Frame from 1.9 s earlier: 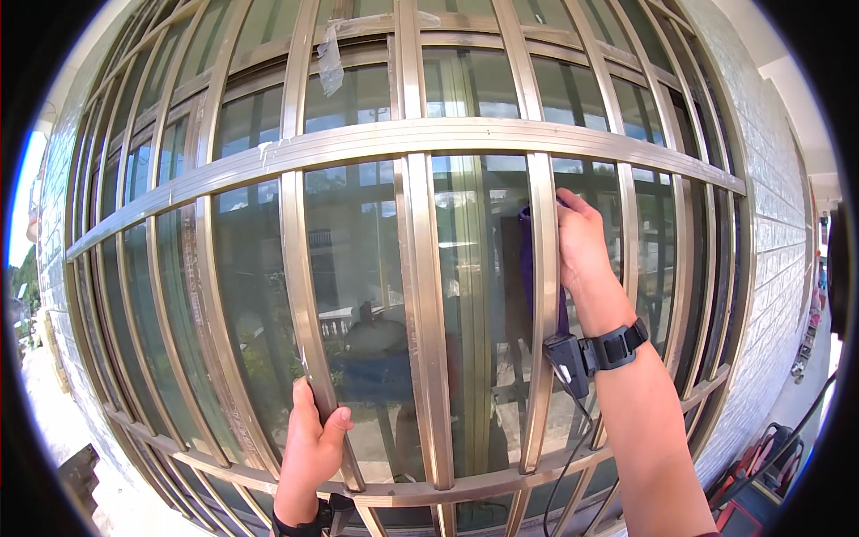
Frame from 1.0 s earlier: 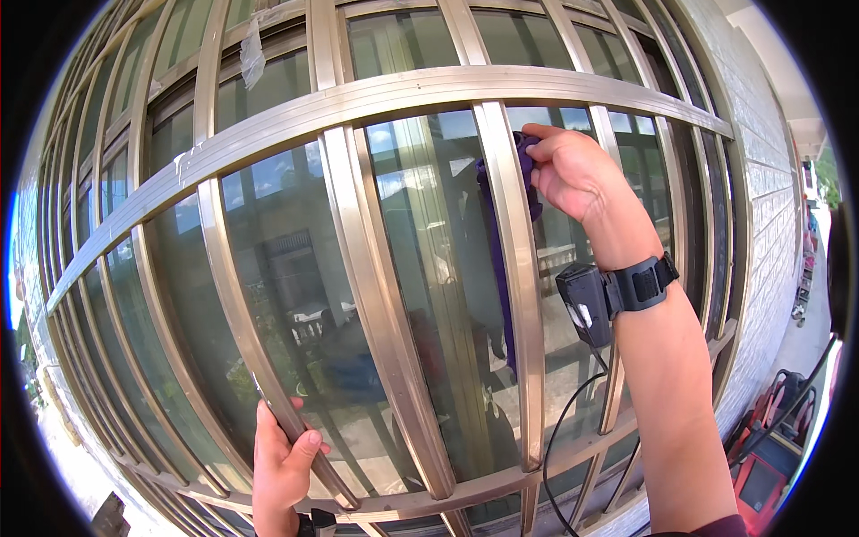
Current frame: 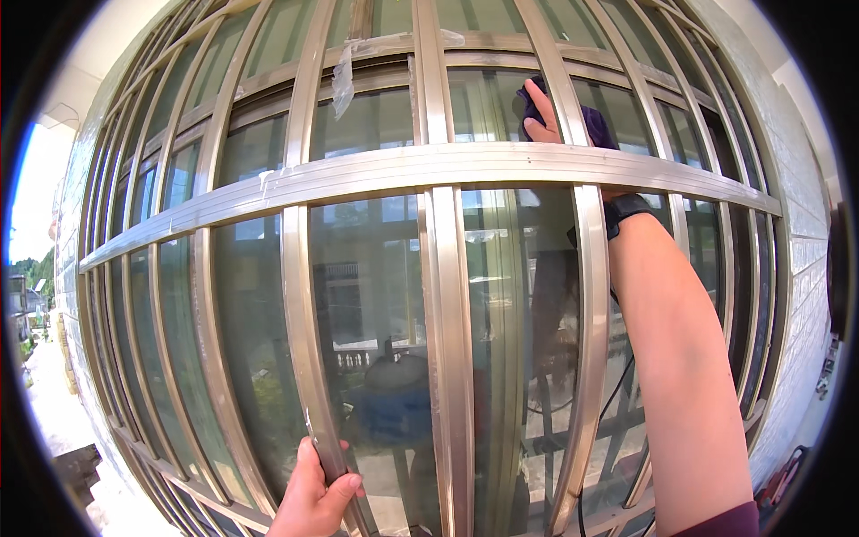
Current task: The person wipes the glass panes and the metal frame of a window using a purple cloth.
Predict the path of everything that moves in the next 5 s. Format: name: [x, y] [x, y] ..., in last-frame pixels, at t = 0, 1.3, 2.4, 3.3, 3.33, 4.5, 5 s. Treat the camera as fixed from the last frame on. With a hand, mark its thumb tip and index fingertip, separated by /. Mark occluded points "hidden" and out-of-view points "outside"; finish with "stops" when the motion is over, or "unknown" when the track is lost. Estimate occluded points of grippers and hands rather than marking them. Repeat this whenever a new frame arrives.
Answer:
purple cloth: [564, 118] [466, 132] [521, 405] [712, 400] [715, 411] outside outside
left hand: [358, 474]/[338, 440] [355, 471]/[328, 442] [348, 467]/[328, 430] outside/[600, 517] outside/[615, 521] outside/[589, 527] outside/[504, 502]
right hand: [527, 118]/[531, 85] [461, 185]/[451, 163] [525, 431]/[485, 438] [763, 335]/[752, 281] [762, 352]/[755, 297] outside/[672, 512] [670, 536]/[669, 528]

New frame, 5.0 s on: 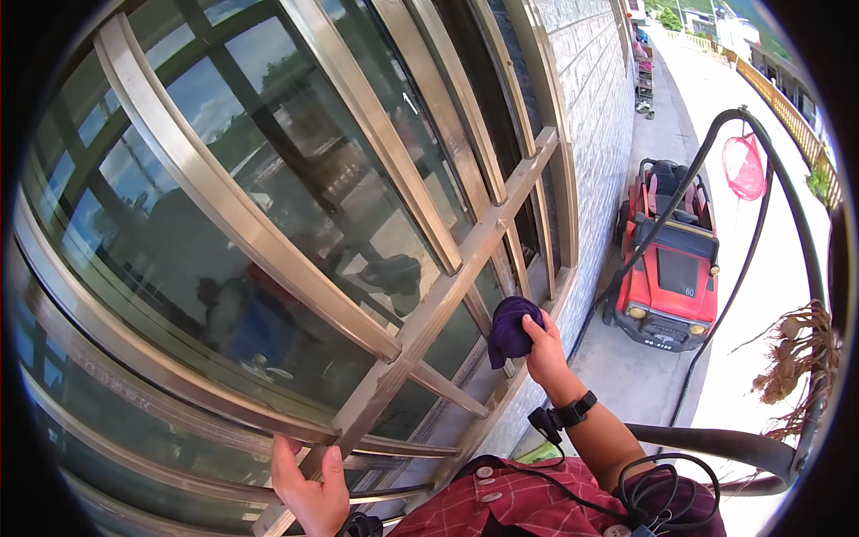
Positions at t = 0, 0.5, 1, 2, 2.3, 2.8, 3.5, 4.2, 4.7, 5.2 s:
purple cloth: [511, 329] [460, 234] [418, 159] [454, 252] [470, 283] [488, 318] [424, 226] [490, 335] [449, 280] [379, 209]
left hand: [328, 451]/[279, 426] [341, 450]/[314, 445] [332, 455]/[309, 437] [313, 477]/[300, 454] [308, 476]/[287, 460] [307, 466]/[285, 481] [314, 455]/[287, 459] [304, 471]/[285, 468] [336, 458]/[307, 446] [340, 463]/[318, 452]
right hand: [526, 314]/[520, 304] [461, 271]/[458, 239] [411, 190]/[404, 152] [455, 277]/[459, 229] [481, 315]/[482, 281] [497, 329]/[495, 300] [427, 251]/[417, 220] [490, 347]/[479, 350] [466, 283]/[454, 269] [377, 204]/[379, 155]

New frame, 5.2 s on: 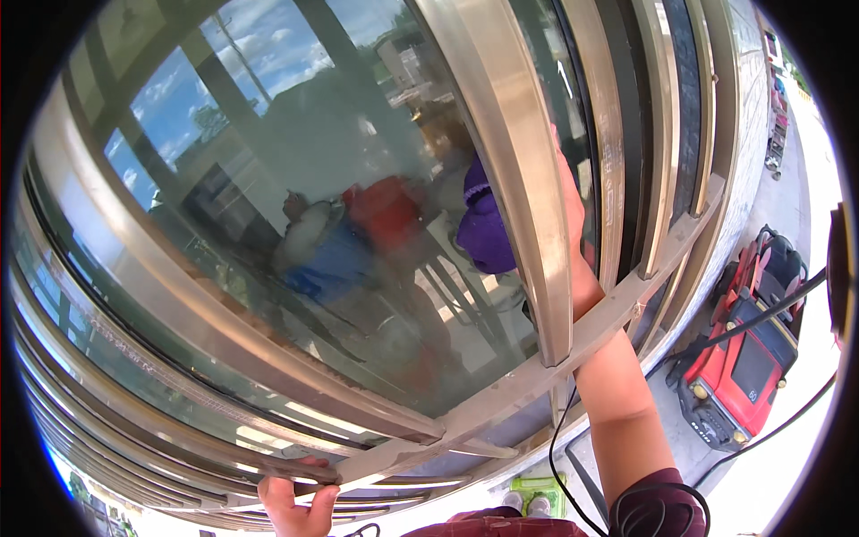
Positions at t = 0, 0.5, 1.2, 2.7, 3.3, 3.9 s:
purple cloth: [486, 222] [510, 329] [584, 367] [492, 324] [501, 255] [413, 286]
left hand: [335, 482]/[316, 463] [327, 478]/[297, 456] [321, 476]/[293, 448] [350, 473]/[319, 462] [341, 476]/[314, 471] [346, 479]/[311, 450]
right hand: [486, 212]/[507, 141] [517, 342]/[498, 321] [560, 377]/[554, 377] [479, 332]/[501, 300] [499, 242]/[516, 221] [403, 307]/[386, 276]

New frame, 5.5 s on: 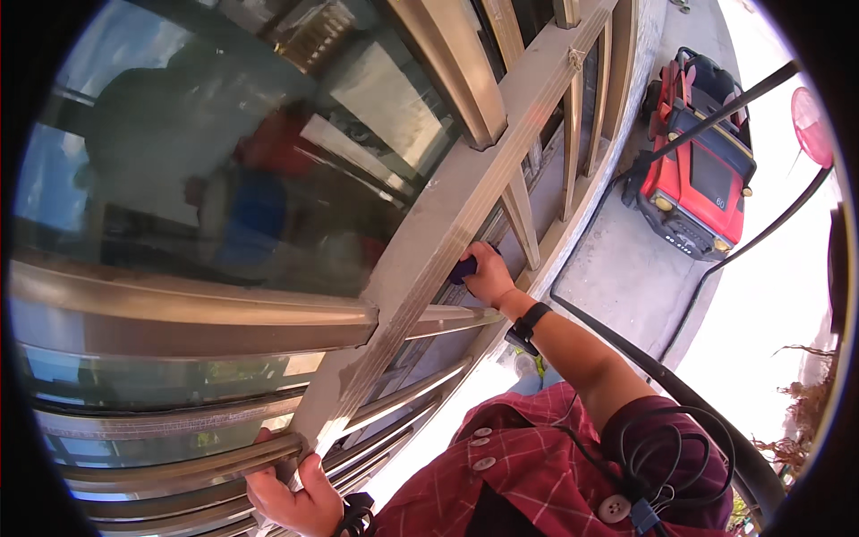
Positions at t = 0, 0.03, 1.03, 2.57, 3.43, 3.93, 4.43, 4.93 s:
purple cloth: [466, 267] [467, 269] [472, 275] [438, 332] [213, 267] [273, 281] hidden hidden
left hand: [307, 452]/[255, 438] [309, 451]/[256, 436] [298, 462]/[239, 442] [329, 426]/[288, 422] [337, 437]/[302, 431] [337, 447]/[299, 438] [332, 440]/[300, 441] [344, 444]/[308, 441]
right hand: [467, 271]/[465, 254] [468, 271]/[467, 255] [479, 283]/[464, 264] [453, 357]/[440, 329] [225, 356]/[215, 326] [273, 331]/[256, 315] [426, 326]/[416, 315] [405, 325]/[391, 315]

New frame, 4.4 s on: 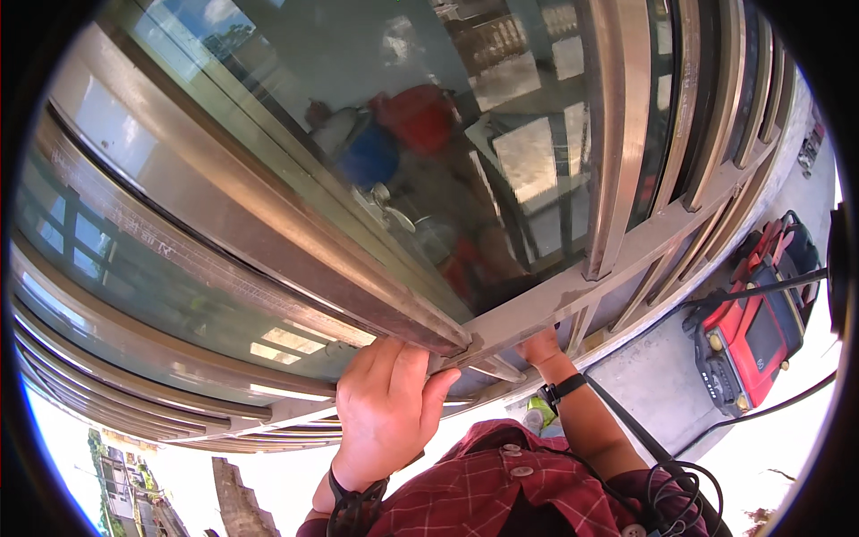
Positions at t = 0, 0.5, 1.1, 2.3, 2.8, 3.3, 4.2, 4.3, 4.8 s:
purple cloth: hidden hidden [362, 122] hidden [572, 286] [512, 334] [641, 267] [629, 261] [624, 270]
left hand: [450, 368]/[425, 354] [462, 377]/[434, 356] [458, 383]/[434, 365] [439, 374]/[423, 341] [441, 373]/[417, 339] [429, 365]/[411, 328] [445, 374]/[411, 355] [446, 376]/[412, 359] [428, 386]/[382, 359]
right hand: [507, 333]/[505, 319] [501, 320]/[496, 304] [327, 226]/[327, 190] [509, 344]/[500, 334] [554, 296]/[571, 278] [515, 352]/[515, 336] [630, 281]/[641, 269] [621, 275]/[631, 260] [620, 281]/[623, 275]

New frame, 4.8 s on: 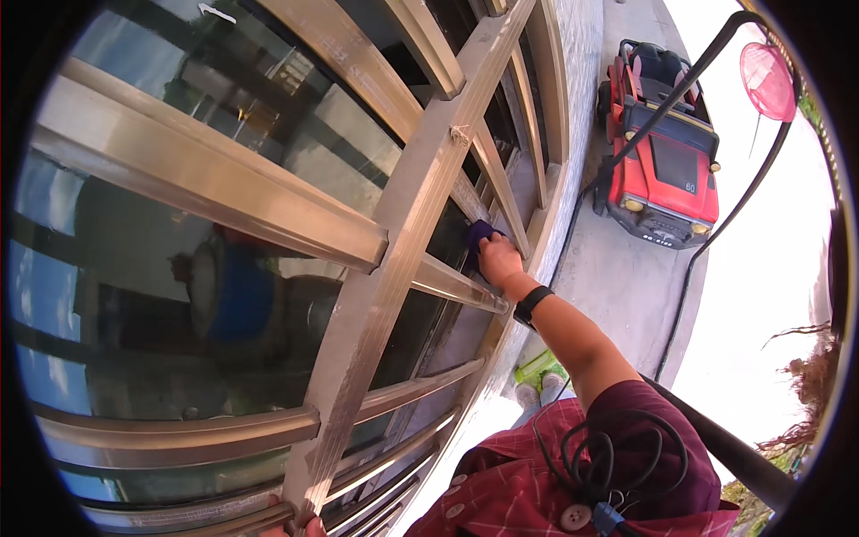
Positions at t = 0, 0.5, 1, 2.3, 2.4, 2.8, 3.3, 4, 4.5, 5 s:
purple cloth: [479, 239] [471, 268] [480, 242] [476, 199] [475, 196] [478, 185] [508, 263] [446, 414] [334, 334] [171, 348]
metal-framed sliding glass window pane: [188, 228] [202, 249] [200, 258] [238, 133] [203, 222] stops
left hand: [321, 518]/[288, 511] [317, 508]/[277, 505] [316, 515]/[275, 513] [312, 508]/[280, 507] [320, 514]/[281, 506] [320, 509]/[286, 502] [342, 487]/[303, 480] [322, 492]/[289, 487] [329, 493]/[292, 486] [341, 496]/[304, 488]
right hand: [482, 252]/[482, 244] [481, 285]/[477, 278] [476, 247]/[483, 242] [484, 207]/[487, 200] [468, 210]/[477, 207] [448, 204]/[466, 207] [500, 227]/[503, 219] [455, 413]/[443, 391] [359, 388]/[338, 373] [184, 396]/[157, 386]

